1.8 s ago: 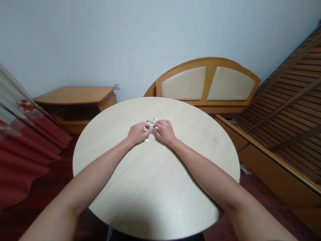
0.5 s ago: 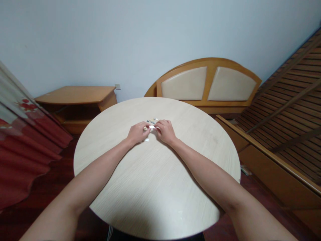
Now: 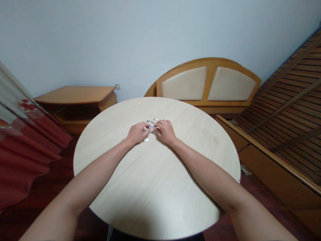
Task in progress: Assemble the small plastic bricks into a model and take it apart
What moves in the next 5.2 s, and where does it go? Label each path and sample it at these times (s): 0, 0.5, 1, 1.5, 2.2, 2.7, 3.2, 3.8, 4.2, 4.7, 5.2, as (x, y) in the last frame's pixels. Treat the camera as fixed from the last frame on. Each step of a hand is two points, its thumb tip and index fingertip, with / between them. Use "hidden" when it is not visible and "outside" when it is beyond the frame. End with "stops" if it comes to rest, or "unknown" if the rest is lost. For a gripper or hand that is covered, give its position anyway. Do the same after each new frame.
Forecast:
light blue-grey plate brick: (152, 127) (152, 127) (152, 127) (152, 127) (167, 130) (170, 136) (169, 139) (169, 139) (169, 139) (169, 139) hidden
small white brick: (156, 119) (156, 119) (156, 119) (156, 119) (156, 119) (156, 119) (156, 119) (156, 119) (155, 119) (172, 124) (157, 125)
right hand: (154, 128)/(152, 128) (154, 128)/(153, 128) (154, 128)/(153, 128) (154, 128)/(153, 128) (168, 126)/(169, 128) (172, 136)/(174, 137) (170, 138)/(170, 139) (163, 120)/(162, 121) (156, 120)/(158, 121) (173, 125)/(172, 124) (160, 126)/(157, 127)

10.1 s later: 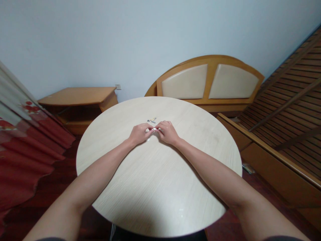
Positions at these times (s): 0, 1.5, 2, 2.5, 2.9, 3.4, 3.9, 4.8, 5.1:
long grey plate brick: (153, 122) (152, 122) (153, 129) stops
left hand: (154, 130)/(153, 130) (142, 131)/(143, 133) (151, 130)/(151, 130) stops
right hand: (155, 130)/(154, 131) (155, 123)/(156, 123) (158, 129)/(155, 129) (155, 130)/(154, 132) (156, 129)/(154, 130) (154, 129)/(152, 130) (155, 129)/(154, 130) (155, 127)/(155, 128) (155, 127)/(155, 127)

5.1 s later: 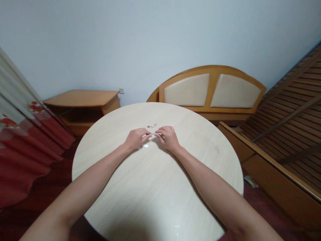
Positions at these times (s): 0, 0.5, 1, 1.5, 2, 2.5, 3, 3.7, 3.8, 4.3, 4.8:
long grey plate brick: (153, 135) (154, 135) (157, 137) (168, 143) (168, 146) stops
short grey plate brick: hidden hidden hidden (152, 127) (152, 127) (154, 125) (171, 130) (155, 138) stops
right hand: (155, 134)/(155, 134) (157, 134)/(155, 135) (159, 138)/(157, 138) (169, 145)/(169, 145) (171, 140)/(167, 142) (158, 126)/(155, 124) (173, 130)/(171, 131) (157, 137)/(154, 136) (156, 138)/(154, 137) stops

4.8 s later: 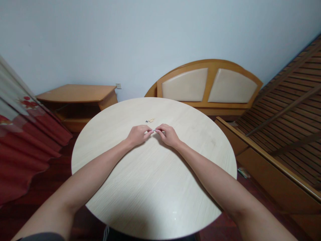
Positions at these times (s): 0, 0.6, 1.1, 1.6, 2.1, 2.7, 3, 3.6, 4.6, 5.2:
short grey plate brick: (153, 131) (154, 132) (154, 132) (155, 131) (154, 131) (155, 132) (165, 132) (166, 138) (164, 138) hidden
right hand: (156, 130)/(154, 132) (155, 131)/(155, 134) (156, 131)/(155, 131) (156, 131)/(155, 131) (156, 131)/(154, 131) (156, 131)/(155, 132) (166, 133)/(166, 133) (168, 139)/(168, 139) (165, 136)/(162, 138) (167, 150)/(160, 129)

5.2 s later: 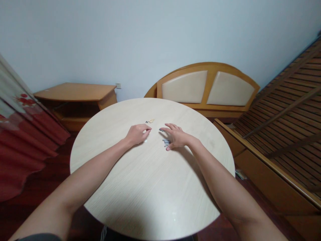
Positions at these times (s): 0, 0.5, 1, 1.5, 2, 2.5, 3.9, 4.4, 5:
thin tan plate brick: (152, 120) (152, 120) (153, 120) (157, 116) (152, 130) stops
left hand: (149, 131)/(151, 131) (147, 128)/(149, 128) (142, 126)/(145, 126) (144, 127)/(146, 126) (151, 131)/(151, 132) (149, 130)/(149, 133) (153, 132)/(152, 133) stops
right hand: (167, 150)/(160, 129) (163, 127)/(161, 122) (155, 121)/(152, 120) (157, 118)/(156, 119) (154, 130)/(151, 131) stops

